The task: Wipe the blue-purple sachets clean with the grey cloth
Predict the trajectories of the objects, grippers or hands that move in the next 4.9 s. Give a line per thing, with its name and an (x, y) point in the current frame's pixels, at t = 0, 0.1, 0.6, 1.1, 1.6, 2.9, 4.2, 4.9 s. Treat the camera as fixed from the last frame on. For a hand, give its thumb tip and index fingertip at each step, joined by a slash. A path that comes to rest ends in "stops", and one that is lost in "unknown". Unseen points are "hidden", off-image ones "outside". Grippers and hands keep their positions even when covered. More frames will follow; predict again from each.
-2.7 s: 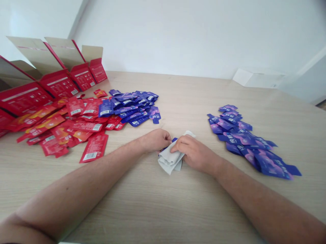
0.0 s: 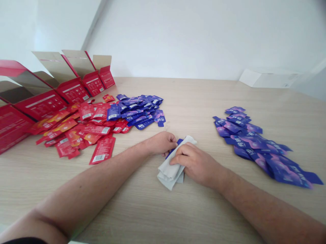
grey cloth: (174, 167) (176, 159) (176, 159) (175, 166) (179, 156) (173, 166) (179, 157) (185, 160)
blue-purple sachet: (172, 150) (176, 146) (176, 146) (174, 149) (177, 145) (175, 147) (177, 145) (176, 151)
right hand: (182, 162)/(173, 162) (184, 159)/(174, 158) (184, 158)/(174, 158) (185, 160)/(175, 160) (187, 156)/(177, 156) (182, 160)/(171, 160) (187, 156)/(177, 155) (192, 161)/(183, 162)

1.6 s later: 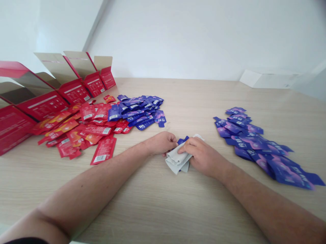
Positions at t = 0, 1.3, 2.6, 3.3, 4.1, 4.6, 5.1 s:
grey cloth: (180, 157) (174, 166) (180, 158) (186, 161) (181, 162) (179, 155) (179, 158)
blue-purple sachet: (178, 146) (176, 148) (178, 146) (177, 152) (174, 153) (177, 152) (179, 148)
right hand: (188, 157)/(178, 156) (183, 161)/(172, 161) (189, 157)/(178, 156) (193, 162)/(184, 163) (190, 160)/(182, 160) (186, 156)/(176, 154) (189, 156)/(178, 154)

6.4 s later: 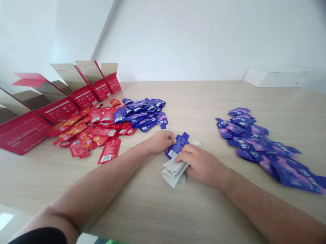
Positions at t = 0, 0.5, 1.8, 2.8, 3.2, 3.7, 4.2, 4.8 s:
grey cloth: (176, 168) (184, 155) (187, 155) (193, 156) (189, 152) (192, 145) (192, 138) (183, 148)
blue-purple sachet: (177, 146) (152, 124) hidden hidden (144, 131) stops
blue-purple sachet: (231, 127) (231, 127) (231, 127) (238, 124) (209, 125) (189, 172) (185, 169) (189, 171)
left hand: (177, 141)/(174, 144) (153, 119)/(151, 121) (221, 127)/(217, 127) (245, 121)/(243, 118) (216, 128)/(217, 124) (188, 172)/(196, 174) (182, 169)/(175, 153) (192, 182)/(180, 156)
right hand: (187, 164)/(177, 163) (195, 153)/(185, 149) (196, 154)/(190, 149) (198, 150)/(191, 142) (198, 150)/(192, 145) (202, 145)/(194, 140) (202, 140)/(196, 137) (192, 151)/(186, 146)

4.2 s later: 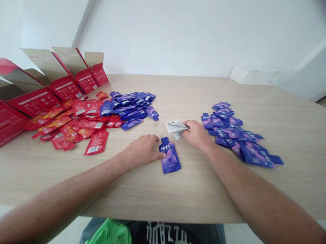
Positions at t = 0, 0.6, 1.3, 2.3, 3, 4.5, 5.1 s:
grey cloth: (176, 128) (167, 138) (172, 137) (176, 134) (173, 132) (163, 156) (161, 148)
blue-purple sachet: (169, 157) (173, 158) (173, 155) (169, 151) (180, 154) (161, 143) (165, 143)
left hand: (165, 155)/(159, 142) (173, 165)/(164, 144) (174, 172)/(170, 138) (170, 167)/(172, 138) (175, 144)/(174, 135) (163, 135)/(161, 138) (164, 134)/(161, 138)
right hand: (184, 130)/(180, 127) (175, 140)/(170, 135) (177, 139)/(175, 139) (178, 137)/(176, 137) (176, 136)/(173, 135) (168, 151)/(160, 150) (168, 146)/(160, 143)

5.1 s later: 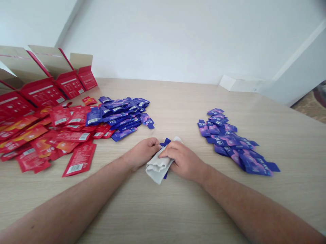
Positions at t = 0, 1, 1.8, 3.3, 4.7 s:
grey cloth: (160, 164) (160, 168) (159, 166) (159, 178) (165, 152)
blue-purple sachet: (164, 156) (159, 153) (160, 154) (157, 152) (159, 162)
left hand: (163, 147)/(160, 151) (161, 147)/(159, 151) (162, 146)/(160, 150) (159, 141)/(157, 144) (164, 150)/(161, 151)
right hand: (168, 161)/(159, 159) (168, 165)/(159, 164) (168, 163)/(159, 160) (167, 170)/(159, 170) (175, 153)/(166, 149)

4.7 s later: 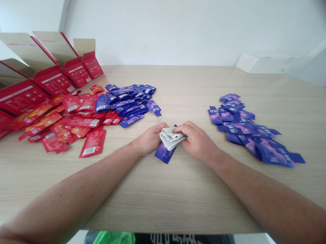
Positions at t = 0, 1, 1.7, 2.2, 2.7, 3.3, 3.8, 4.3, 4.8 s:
grey cloth: (172, 138) (162, 160) (166, 155) (176, 130) (175, 134) (163, 150) (163, 159) (171, 139) (168, 144)
blue-purple sachet: (166, 148) (167, 137) (167, 137) (169, 148) (168, 150) (168, 137) (166, 136) (167, 138) (167, 139)
left hand: (171, 136)/(168, 137) (169, 128)/(166, 133) (169, 128)/(166, 132) (174, 133)/(173, 135) (174, 134)/(178, 135) (171, 130)/(168, 132) (169, 127)/(165, 130) (169, 126)/(165, 129) (171, 129)/(168, 132)
right hand: (183, 139)/(173, 134) (173, 155)/(164, 153) (176, 149)/(168, 147) (185, 134)/(178, 130) (184, 135)/(178, 131) (174, 148)/(166, 145) (173, 155)/(164, 153) (180, 141)/(172, 138) (179, 142)/(172, 138)

